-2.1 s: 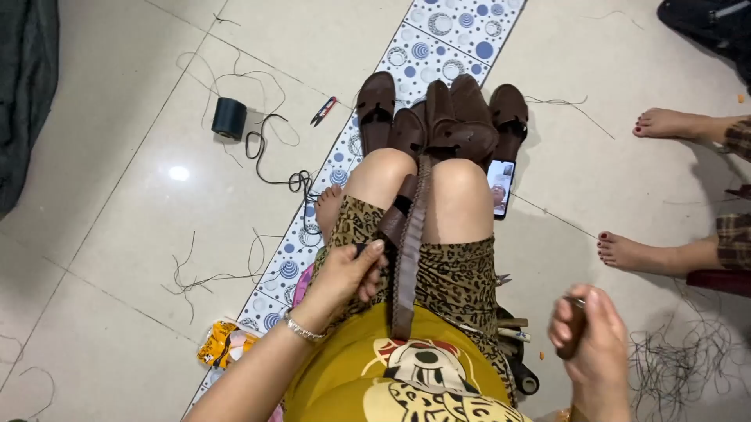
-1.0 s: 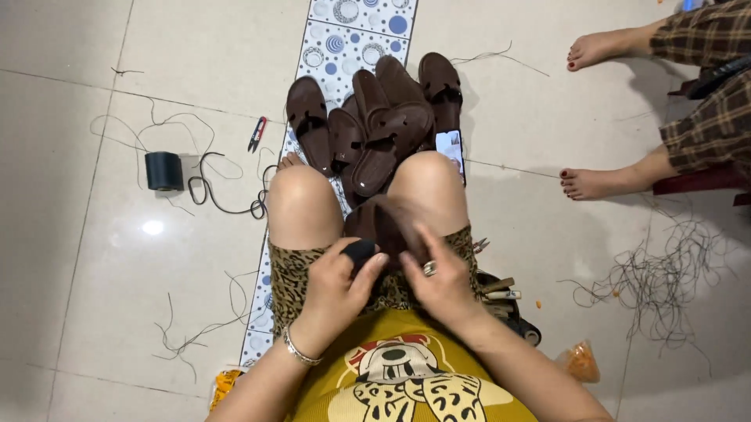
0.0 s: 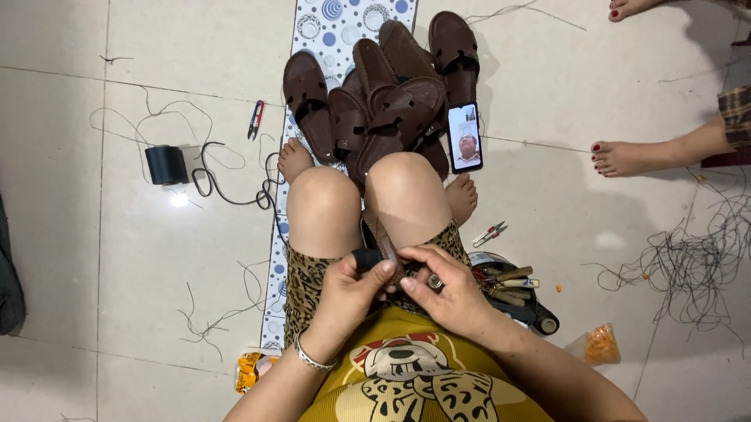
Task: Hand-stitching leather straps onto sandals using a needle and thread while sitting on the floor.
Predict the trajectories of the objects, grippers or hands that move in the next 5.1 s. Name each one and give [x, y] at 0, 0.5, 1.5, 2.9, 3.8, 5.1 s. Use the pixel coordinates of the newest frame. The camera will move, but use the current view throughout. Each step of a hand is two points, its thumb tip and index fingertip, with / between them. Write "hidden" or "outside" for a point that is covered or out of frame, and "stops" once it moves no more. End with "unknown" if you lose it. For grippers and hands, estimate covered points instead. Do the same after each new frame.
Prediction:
brown leather sandal: [383, 246] [382, 250] [388, 251] [391, 268] [392, 260] [392, 260]
wooden-handled stitching awl: [434, 282] [440, 280] [443, 268] [448, 316] hidden [507, 278]
left hand: [390, 264]/[389, 271] [378, 262]/[379, 265] [388, 265]/[388, 268] [385, 370]/[391, 364] [373, 349]/[371, 346] [155, 296]/[142, 287]
right hand: [404, 279]/[402, 252] [417, 273]/[407, 256] [405, 254]/[413, 260] [415, 262]/[410, 275] [653, 362]/[605, 300] [503, 262]/[517, 214]

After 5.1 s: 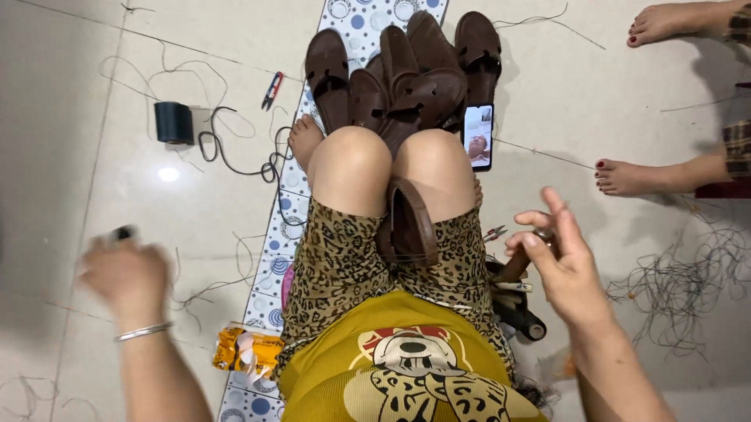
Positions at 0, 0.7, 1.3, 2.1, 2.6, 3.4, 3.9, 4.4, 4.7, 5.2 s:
brown leather sandal: [410, 223] [413, 215] [388, 201] [388, 201] [388, 201] [388, 201] [388, 201] [388, 201] [395, 203] [388, 193]
wooden-handled stitching awl: [522, 256] [477, 257] [428, 254] [488, 262] [405, 263] hidden hidden [475, 249] [469, 253] [420, 247]
dark stitching thread: hidden hidden [411, 256] [437, 255] [392, 271] [424, 258] [414, 237] [403, 262] [401, 258] [396, 252]
left hand: [151, 243]/[137, 232] [434, 269]/[417, 204] [407, 264]/[386, 256] [419, 263]/[412, 217] [389, 276]/[386, 237] [393, 281]/[400, 241] [397, 247]/[390, 241] [235, 208]/[219, 199] [424, 268]/[386, 242] [415, 257]/[389, 229]
right hand: [522, 238]/[538, 195] [501, 272]/[444, 245] [441, 264]/[433, 238] [461, 274]/[454, 251] [408, 281]/[407, 265] [439, 270]/[431, 251] [436, 239]/[437, 262] [480, 267]/[437, 238] [505, 279]/[440, 248] [432, 255]/[436, 241]

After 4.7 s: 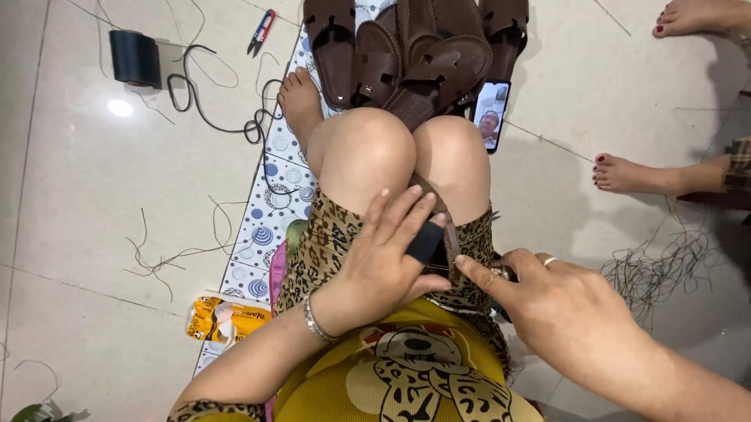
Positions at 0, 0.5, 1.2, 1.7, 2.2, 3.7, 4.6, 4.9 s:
wooden-handled stitching awl: [499, 272] [448, 261] [478, 268] [500, 274] hidden hidden hidden [442, 264]
dark stitching thread: [415, 261] [415, 260] [415, 256] [417, 277] [410, 270] [398, 244] [420, 260] [427, 266]
left hand: [454, 290]/[413, 256] [450, 280]/[422, 245] [409, 246]/[414, 222] [432, 284]/[431, 241] [431, 278]/[420, 219] [363, 220]/[369, 198] [428, 293]/[413, 299] [421, 275]/[425, 274]
right hand: [533, 302]/[468, 263] [461, 272]/[466, 256] [649, 303]/[632, 265] [515, 292]/[463, 261] [466, 270]/[469, 290] [638, 288]/[621, 250] [477, 272]/[467, 273] [482, 274]/[469, 271]

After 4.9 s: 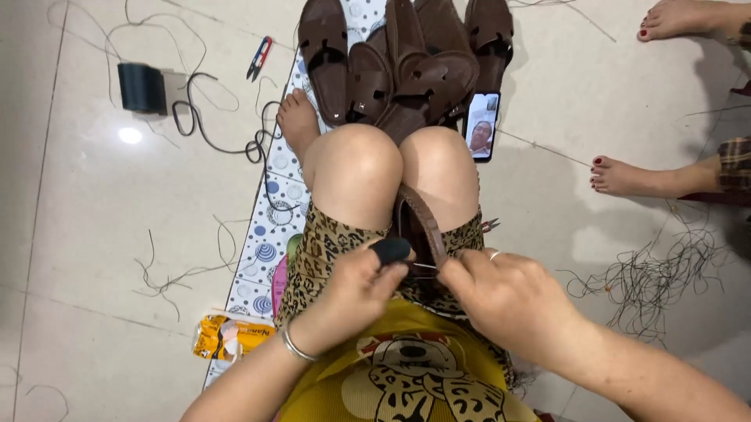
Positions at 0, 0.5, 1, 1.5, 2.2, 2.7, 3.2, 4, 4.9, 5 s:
wooden-handled stitching awl: [431, 267] [515, 287] hidden hidden [498, 290] [506, 258] [497, 266] hidden [558, 280] [514, 273]
dark stitching thread: [415, 270] [456, 280] [441, 297] [423, 317] [262, 215] [401, 241] [403, 270] hidden [454, 264] [442, 264]
left hand: [410, 278]/[414, 278] [427, 266]/[421, 284] [400, 291]/[411, 269] [415, 320]/[426, 303] [200, 178]/[239, 174] [363, 219]/[359, 217] [214, 213]/[192, 210] [448, 276]/[422, 217] [373, 239]/[385, 221] [356, 229]/[362, 209]
right hand: [469, 275]/[456, 273] [490, 289]/[483, 297] [460, 272]/[457, 266] [415, 292]/[424, 280] [457, 282]/[447, 262] [497, 228]/[488, 262] [514, 314]/[459, 257] [458, 278]/[463, 266] [532, 298]/[506, 252] [492, 290]/[475, 255]

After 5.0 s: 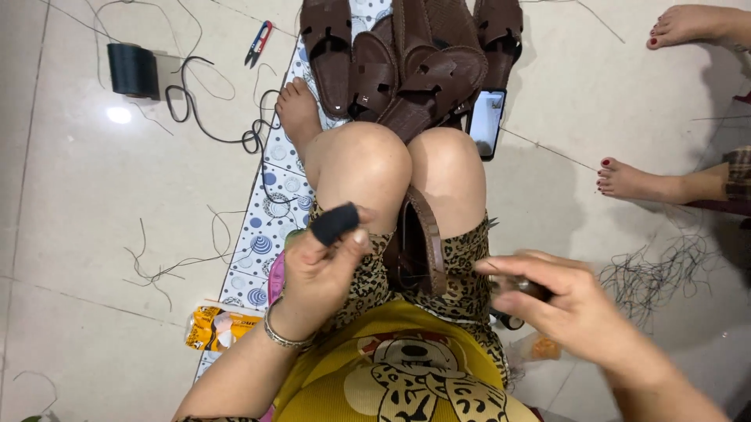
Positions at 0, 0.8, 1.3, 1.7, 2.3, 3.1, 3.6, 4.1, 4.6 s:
brown leather sandal: [418, 240] [418, 240] [418, 240] [418, 240] [418, 240] [431, 207] [436, 220] [446, 223] [457, 218]
wooden-handled stitching awl: [524, 286] [412, 289] [712, 218] [502, 293] hidden hidden [511, 238] [511, 293] [502, 287]
dark stitching thread: [452, 275] [411, 294] [408, 269] [440, 277] [376, 257] [310, 237] hidden hidden hidden
left hand: [365, 238]/[371, 217] [408, 313]/[417, 274] [307, 234]/[309, 220] [419, 281]/[380, 285] [441, 284]/[432, 279] [179, 237]/[193, 259] [290, 232]/[242, 215] [452, 298]/[460, 228] [474, 289]/[470, 228]
right hand: [500, 302]/[484, 265] [439, 296]/[425, 294] [676, 200]/[692, 186] [479, 293]/[453, 296] [447, 305]/[448, 318] [473, 237]/[471, 220] [481, 231]/[478, 202] [510, 304]/[479, 282] [518, 298]/[490, 274]

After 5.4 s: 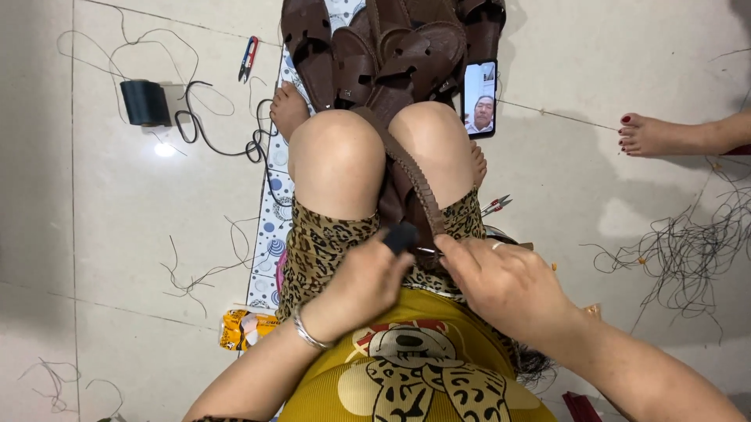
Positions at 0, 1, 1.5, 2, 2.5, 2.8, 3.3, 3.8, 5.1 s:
wooden-handled stitching awl: [432, 251] [471, 268] [481, 270] [494, 273] [482, 254] [487, 259] [440, 246] [523, 267] [475, 278]
dark stitching thread: [418, 253] [347, 228] [305, 213] [358, 234] [405, 252] hidden hidden hidden [442, 270]
left hand: [412, 258]/[414, 250] [391, 280]/[391, 267] [256, 182]/[291, 175] [434, 279]/[419, 234] [299, 218]/[257, 183] [437, 272]/[421, 205] [422, 264]/[407, 244] [412, 253]/[417, 240] [391, 234]/[385, 233]
right hand: [464, 257]/[444, 239] [464, 244]/[465, 250] [444, 271]/[436, 254] [462, 259]/[459, 274] [477, 278]/[445, 250] [513, 276]/[454, 245] [451, 252]/[442, 231] [535, 290]/[481, 246] [450, 281]/[454, 298]

